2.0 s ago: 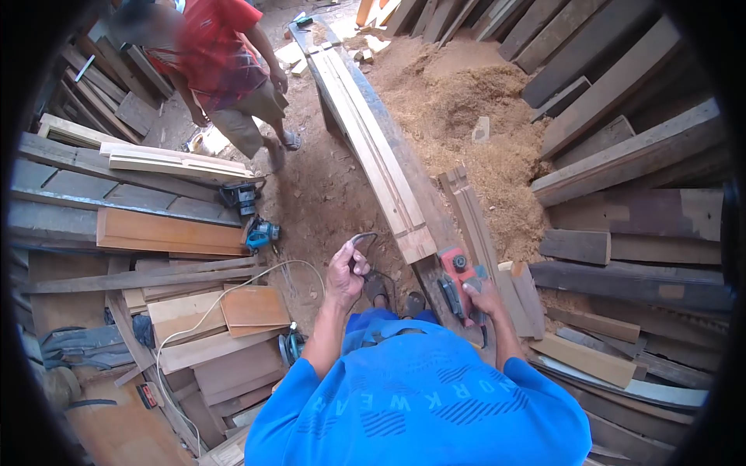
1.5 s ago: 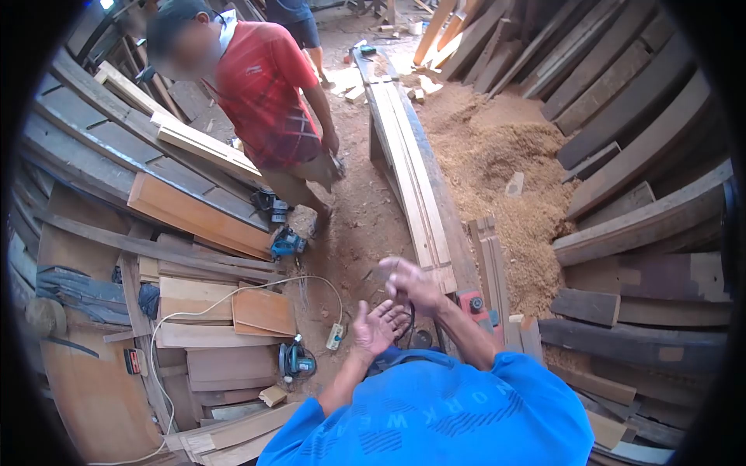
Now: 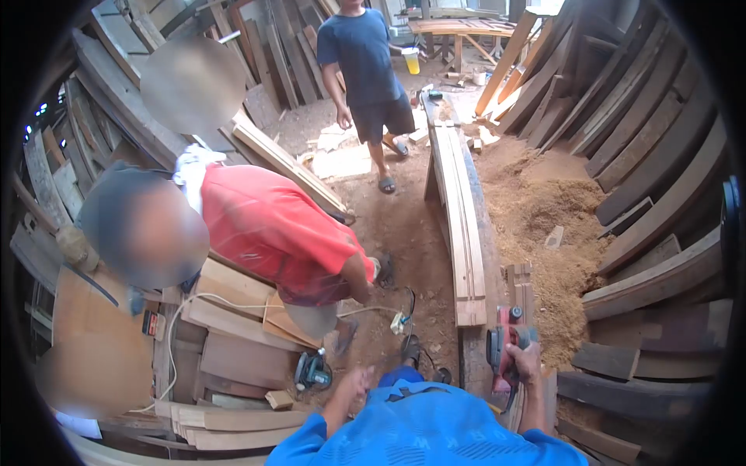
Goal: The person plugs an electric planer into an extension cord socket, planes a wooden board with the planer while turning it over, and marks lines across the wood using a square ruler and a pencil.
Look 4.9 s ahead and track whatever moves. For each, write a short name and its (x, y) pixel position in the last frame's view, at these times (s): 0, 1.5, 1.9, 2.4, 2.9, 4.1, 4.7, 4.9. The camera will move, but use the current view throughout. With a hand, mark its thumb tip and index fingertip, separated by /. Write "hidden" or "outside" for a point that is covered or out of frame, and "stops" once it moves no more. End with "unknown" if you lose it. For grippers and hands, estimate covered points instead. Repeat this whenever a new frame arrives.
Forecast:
red electric planer: (508, 349) (499, 321) (506, 323) (498, 342) (486, 339) (505, 311) stops
dark pencil: hidden (446, 207) (446, 207) (446, 207) (385, 274) (450, 287) (438, 309) (428, 326)
black power cord with yellow tape: (422, 355) (376, 381) (351, 355) (486, 394) stops
left hand: (371, 351)/(377, 356) (355, 350)/(354, 355) (325, 349)/(326, 352) (375, 297)/(375, 294) (388, 291)/(394, 296) (444, 301)/(450, 315) (426, 327)/(431, 333) (421, 346)/(424, 349)
right hand: (511, 345)/(513, 332) (513, 304)/(503, 312) (516, 313)/(507, 318) (505, 339)/(503, 352) (502, 332)/(498, 341) (508, 320)/(502, 330) stops

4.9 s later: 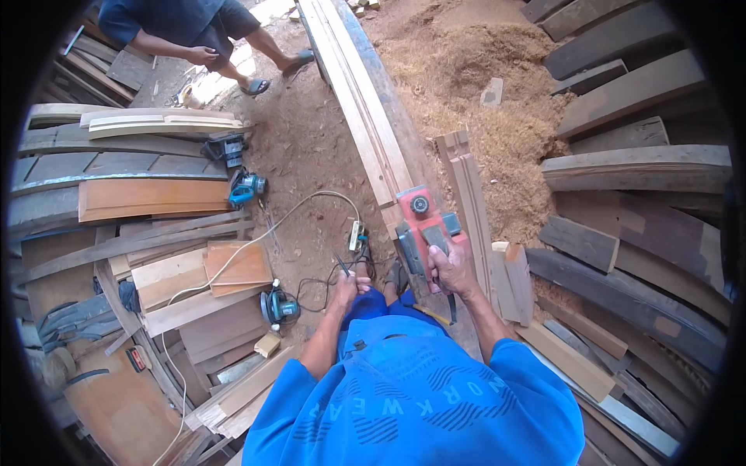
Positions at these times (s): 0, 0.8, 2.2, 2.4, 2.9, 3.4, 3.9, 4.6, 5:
red electric planer: (427, 238) (410, 205) (390, 157) (387, 147) (380, 128) (371, 106) (355, 69) (344, 44) (335, 29)
black power cord with yellow tape: (431, 315) (418, 291) (399, 261) (392, 252) (384, 232) (379, 211) (372, 182) (366, 158) (357, 117)
left hand: (353, 271)/(358, 271) (388, 282)/(391, 280) (370, 295)/(373, 292) (357, 285)/(361, 287) (341, 273)/(342, 269) (329, 253)/(331, 244) (327, 216)/(329, 209) (323, 194)/(329, 191) (325, 159)/(326, 142)
right hand: (431, 248)/(430, 251) (410, 210)/(412, 215) (387, 147)/(390, 159) (383, 136)/(389, 153) (374, 114)/(383, 135) (365, 92)/(376, 118) (349, 56)/(362, 83) (337, 32)/(347, 54) (328, 14)/(340, 37)

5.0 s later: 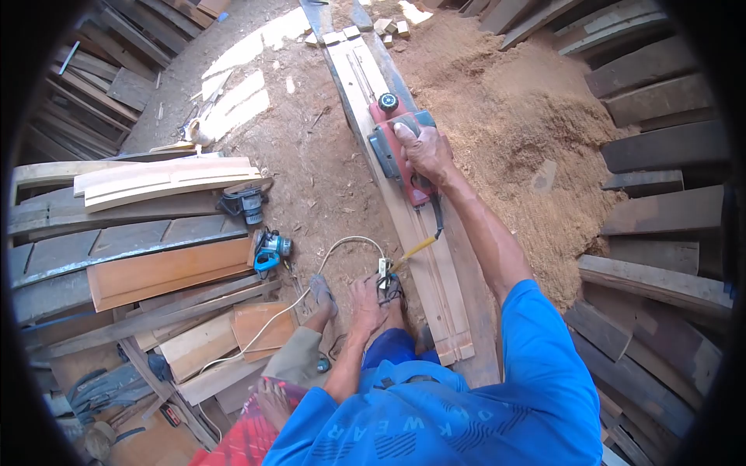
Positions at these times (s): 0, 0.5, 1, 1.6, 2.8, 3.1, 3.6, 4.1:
red electric planer: (401, 144) (387, 114) (375, 87) (357, 56) (488, 278) (473, 343) (459, 386) (450, 364)
dark pencil: hidden (448, 229) (454, 224) (455, 225) (443, 378) hidden hidden hidden
black power cord with yellow tape: (416, 248) (410, 220) (398, 193) (398, 193) (398, 193) (451, 361) (457, 402) hidden
left hand: (381, 296)/(382, 278) (435, 235)/(440, 208) (443, 226)/(444, 198) (442, 224)/(442, 198) (432, 370)/(452, 353) (405, 372)/(415, 360) (413, 385)/(422, 372) (427, 385)/(440, 368)
right hand: (395, 123)/(405, 152) (380, 91)/(392, 122) (368, 67)/(379, 91) (351, 32)/(356, 47) (504, 271)/(490, 264) (486, 344)/(475, 337) (462, 401)/(463, 380) (451, 380)/(452, 359)

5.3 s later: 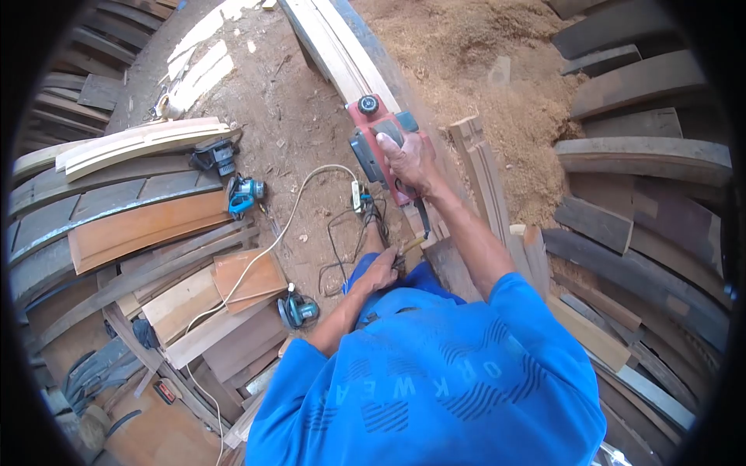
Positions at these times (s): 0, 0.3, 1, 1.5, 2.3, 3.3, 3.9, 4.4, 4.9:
red electric planer: (382, 143) (372, 125) (348, 81) (337, 60) (322, 28) outside (394, 14) (505, 188) (486, 269)
long grooved wooden board: (352, 87) (352, 87) (352, 87) (352, 87) (352, 87) (352, 87) (352, 87) (352, 87) (358, 103)
dark pencil: hidden hidden hidden hidden (383, 127) (380, 66) (373, 152) (368, 226) (390, 191)
black power cord with yellow tape: (410, 245) (403, 230) (387, 192) (380, 172) (464, 325) stops
left hand: (392, 271)/(398, 255) (383, 259)/(387, 246) (362, 222)/(363, 206) (354, 200)/(351, 182) (373, 124)/(373, 90) (368, 71)/(361, 51) (373, 78)/(367, 53) (378, 230)/(379, 228) (412, 199)/(396, 199)
right hand: (379, 137)/(388, 152) (362, 111)/(376, 134) (330, 53)/(349, 82) (319, 35)/(333, 56) (304, 1)/(314, 18) outside outside (516, 172)/(509, 178) (500, 283)/(501, 269)

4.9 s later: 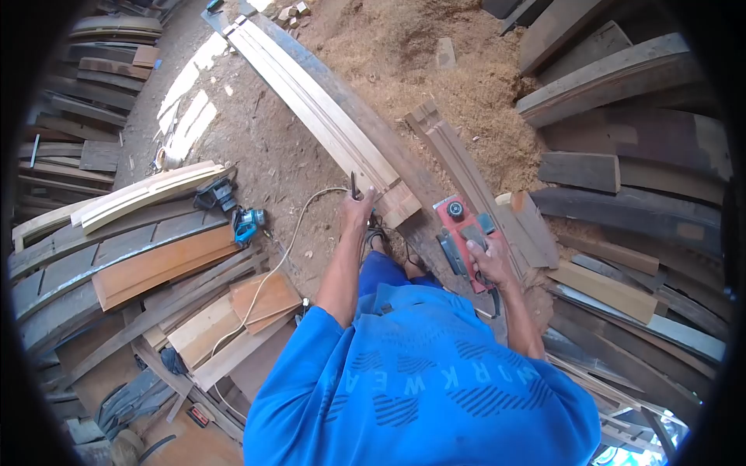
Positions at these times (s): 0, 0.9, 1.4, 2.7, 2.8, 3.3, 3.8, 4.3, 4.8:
long grooved wooden board: (324, 119) (322, 113) (326, 125) (315, 115) (317, 119) (326, 109) (336, 106) stops
dark pencil: (353, 185) (361, 184) (361, 209) (507, 318) (509, 317) (502, 325) (495, 326) (501, 326) (508, 326)
left hand: (373, 187)/(363, 192) (384, 195)/(352, 196) (368, 218)/(359, 215) (345, 183)/(350, 152) (343, 181)/(359, 153) (362, 178)/(382, 157) (369, 178)/(393, 156) stops
right hand: (468, 243)/(473, 233) (462, 256)/(462, 257) (462, 257)/(461, 258) (506, 305)/(509, 307) (504, 313)/(507, 317) (497, 324)/(499, 331) (513, 309)/(521, 310) (504, 287)/(507, 289) (489, 269)/(496, 267)

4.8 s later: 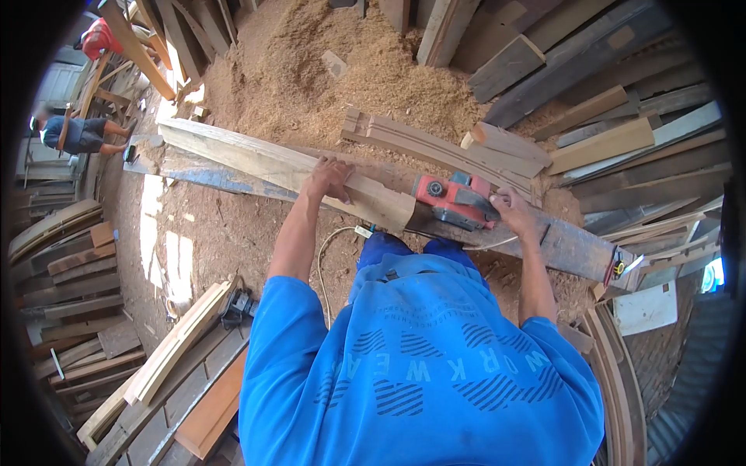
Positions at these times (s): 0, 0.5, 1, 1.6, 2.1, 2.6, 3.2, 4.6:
red electric planer: (457, 200) (455, 200) (453, 201) (449, 169) (406, 178) (391, 218) (352, 208) (287, 191)
long grooved wooden board: (277, 167) (279, 167) (261, 171) (249, 178) stops
black power cord with yellow tape: (493, 245) (493, 245) (493, 245) (493, 245) (493, 245) (472, 247) (450, 243) (390, 233)
left hand: (346, 204)/(350, 171) (344, 206)/(349, 174) (338, 213)/(343, 193) (326, 210)/(330, 189) (394, 248)/(381, 220) (427, 269)/(414, 254) (439, 259)/(435, 245) (391, 267)/(386, 270)
right hand: (493, 200)/(498, 194) (470, 208)/(473, 192) (466, 213)/(461, 199) (455, 177)/(450, 168) (411, 176)/(407, 180) (400, 233)/(386, 204) (344, 217)/(351, 211) (261, 194)/(279, 191)

